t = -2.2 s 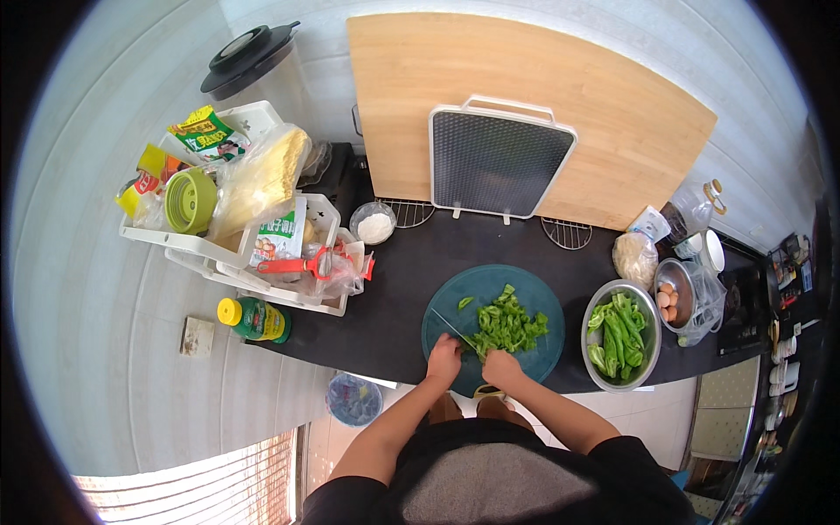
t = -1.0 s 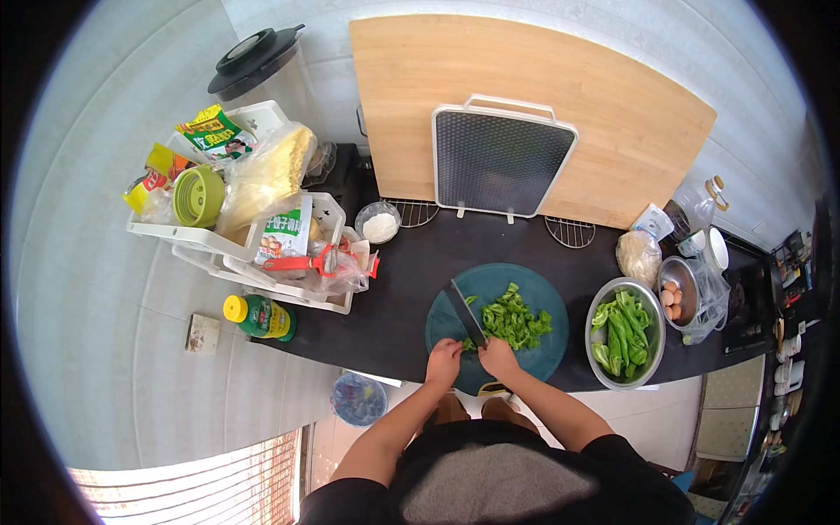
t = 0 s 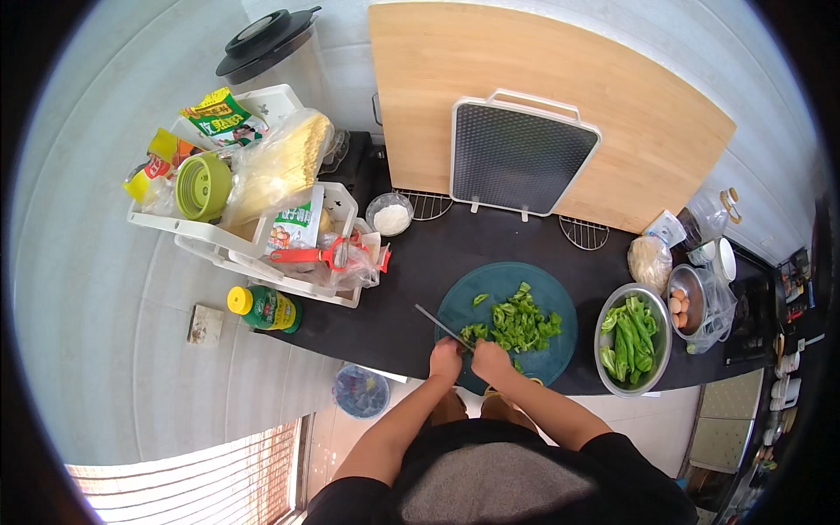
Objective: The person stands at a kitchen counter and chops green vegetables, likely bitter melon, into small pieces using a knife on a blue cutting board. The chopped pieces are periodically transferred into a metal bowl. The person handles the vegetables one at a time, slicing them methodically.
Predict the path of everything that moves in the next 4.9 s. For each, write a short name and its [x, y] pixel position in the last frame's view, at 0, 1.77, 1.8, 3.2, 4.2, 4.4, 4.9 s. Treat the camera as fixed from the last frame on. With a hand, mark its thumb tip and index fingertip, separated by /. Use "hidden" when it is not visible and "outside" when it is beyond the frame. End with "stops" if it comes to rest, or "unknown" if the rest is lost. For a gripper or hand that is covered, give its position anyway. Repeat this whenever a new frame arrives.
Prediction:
steel cleaver with black handle: [448, 329] [555, 344] [554, 342] [576, 324] [635, 334] [635, 329] [562, 333]
pile of chopped green pepper: [521, 324] [517, 322] [518, 321] [570, 301] [622, 331] stops
left hand: [456, 348]/[458, 347] [506, 345]/[474, 303] [510, 345]/[479, 302] [583, 319]/[576, 293] [592, 317]/[603, 302] [542, 291]/[549, 273] [523, 341]/[515, 306]
right hand: [477, 351]/[481, 351] [544, 364]/[546, 369] [543, 364]/[545, 370] [560, 350]/[563, 364] [629, 362]/[628, 368] [625, 355]/[623, 362] [560, 364]/[562, 370]

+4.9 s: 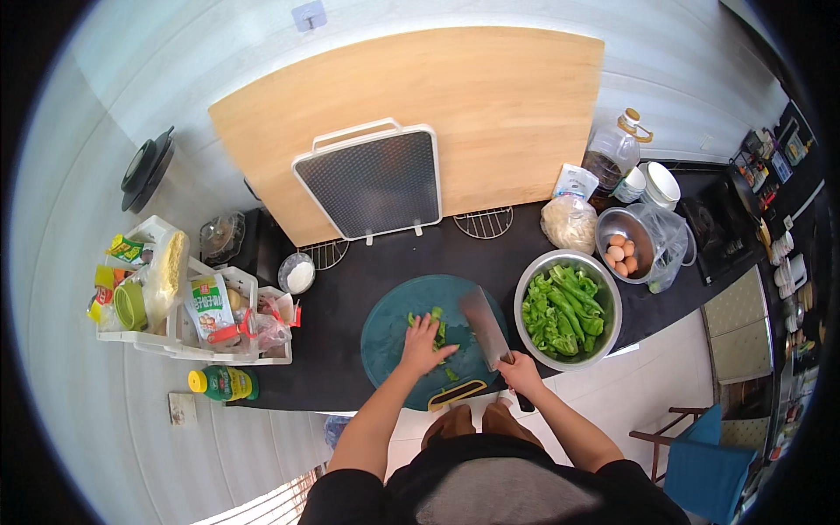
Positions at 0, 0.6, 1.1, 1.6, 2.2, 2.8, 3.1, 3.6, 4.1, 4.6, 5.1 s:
steel cleaver with black handle: [487, 331] [481, 342] [460, 337] [462, 332] [568, 323] [599, 300] [600, 294] [590, 288] [585, 290] [580, 290] [493, 314]
small batch of chopped green pepper: [437, 336] [433, 343] [439, 325] [448, 314] [571, 309] hidden hidden hidden hidden hidden hidden
long green pepper: hidden hidden hidden hidden hidden hidden hidden [586, 306] [539, 288] [519, 305] [420, 346]
left hand: [453, 350]/[437, 320] [448, 368]/[406, 327] [455, 337]/[426, 315] [461, 327]/[443, 306] [550, 312]/[538, 277] [558, 322]/[567, 316] [559, 316]/[573, 305] [586, 313]/[591, 297] [555, 294]/[551, 285] [515, 305]/[512, 297] [414, 350]/[407, 345]
right hand: [495, 361]/[502, 366] [487, 366]/[493, 368] [460, 365]/[469, 367] [459, 364]/[471, 365] [572, 343]/[578, 348] [601, 333]/[600, 339] [603, 328]/[603, 334] [596, 323]/[597, 331] [590, 325]/[592, 331] [583, 323]/[584, 330] [512, 348]/[520, 353]

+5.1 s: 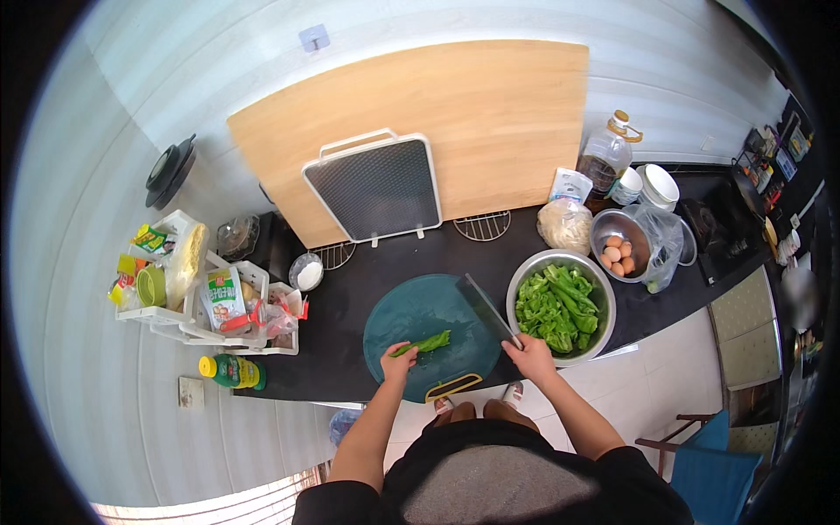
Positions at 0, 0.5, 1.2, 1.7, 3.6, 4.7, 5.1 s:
steel cleaver with black handle: [488, 312] [443, 339] [430, 337] [441, 333] [432, 342] [430, 351] [422, 339]
left hand: [417, 347]/[410, 343] [411, 358]/[403, 348] [419, 359]/[423, 350] [423, 359]/[424, 352] [424, 360]/[425, 358] [413, 367]/[413, 362] [411, 366]/[412, 367]
right hand: [506, 344]/[515, 350] [469, 358]/[478, 358] [459, 352]/[465, 352] [466, 354]/[473, 355] [459, 360]/[466, 362] [459, 367]/[467, 368] [448, 357]/[453, 359]

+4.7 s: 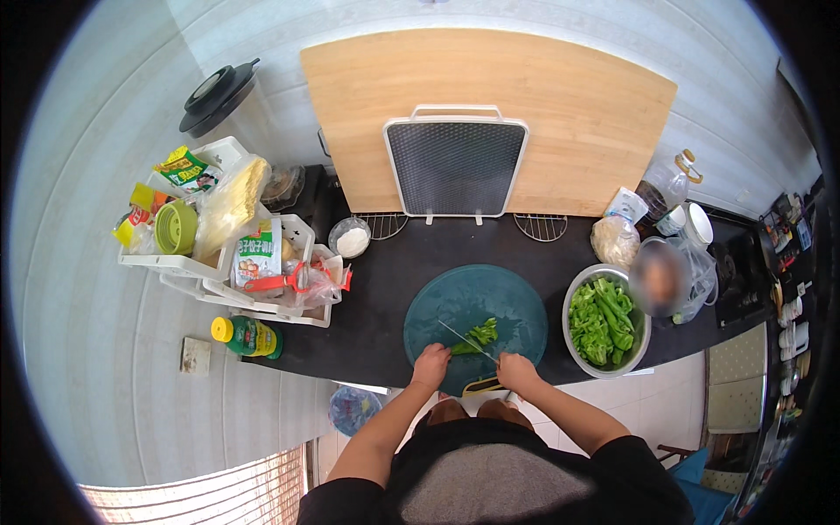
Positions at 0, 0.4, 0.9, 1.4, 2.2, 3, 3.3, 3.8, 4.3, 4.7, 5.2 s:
steel cleaver with black handle: [471, 344] [462, 330] [470, 337] [454, 335] [449, 338] [464, 342] [459, 317] [458, 341] [460, 321] [454, 345] [454, 329]
right hand: [499, 365]/[504, 367] [487, 353]/[489, 356] [494, 362]/[500, 364] [479, 359]/[482, 360] [479, 362]/[482, 362] [491, 364]/[495, 364] [476, 348]/[481, 349] [487, 364]/[491, 366] [477, 349]/[480, 351] [484, 366]/[487, 367] [479, 353]/[485, 353]

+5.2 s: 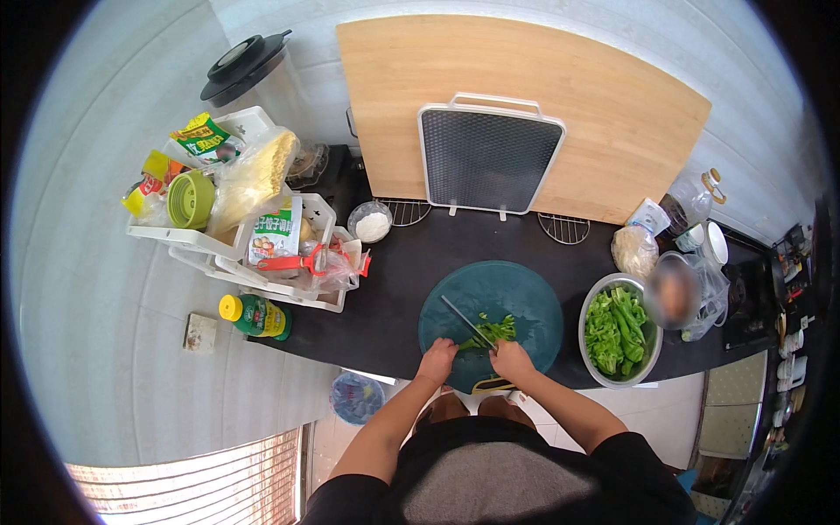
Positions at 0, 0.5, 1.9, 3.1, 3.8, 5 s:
steel cleaver with black handle: [470, 324] [463, 328] [459, 330] [565, 326] [651, 349] [599, 283]
long green pepper: hidden hidden hidden hidden [619, 312] [559, 299]
left hand: [450, 355]/[456, 349] [455, 352]/[458, 350] [451, 347]/[451, 342] [486, 318]/[487, 297] [600, 323]/[612, 314] [568, 304]/[564, 293]
right hand: [492, 351]/[498, 351] [490, 354]/[492, 355] [485, 357]/[489, 358] [561, 360]/[567, 366] [642, 376]/[642, 382] [606, 321]/[609, 326]

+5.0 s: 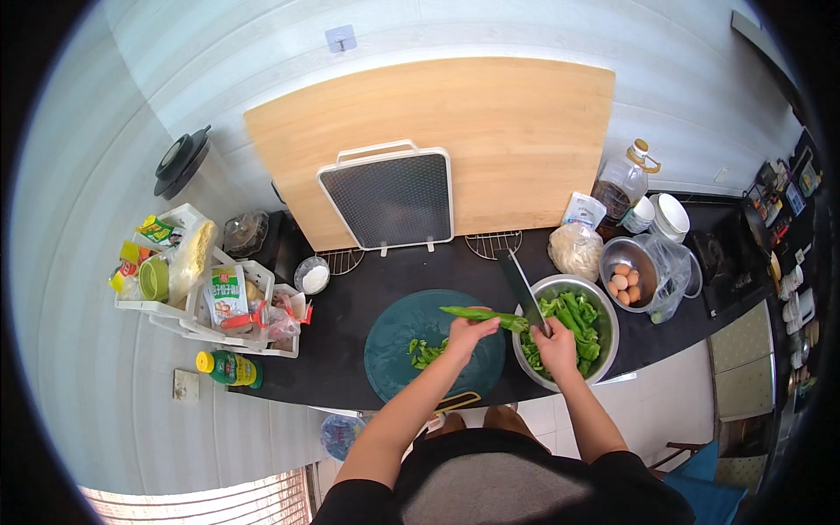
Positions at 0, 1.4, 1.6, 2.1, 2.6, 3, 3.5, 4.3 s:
steel cleaver with black handle: [522, 293] [452, 343] [457, 345] [440, 356] [432, 344] [426, 356] [436, 357] [443, 361]
small pile of sliced green pepper: [427, 352] [460, 337] stops
long green pepper: [486, 316] [381, 358] [413, 362] [418, 363] [418, 361] [422, 371] [426, 370] [429, 367]
left hand: [494, 319]/[491, 310] [379, 357]/[377, 355] [408, 359]/[405, 359] [399, 361]/[389, 357] [402, 371]/[398, 364] [410, 377]/[408, 370] stops
right hand: [537, 328]/[543, 332] [474, 368]/[481, 366] [477, 371]/[487, 371] [464, 379]/[470, 378] [456, 367]/[461, 368] [456, 374]/[461, 373] [465, 380]/[469, 381] [465, 382]/[470, 381]

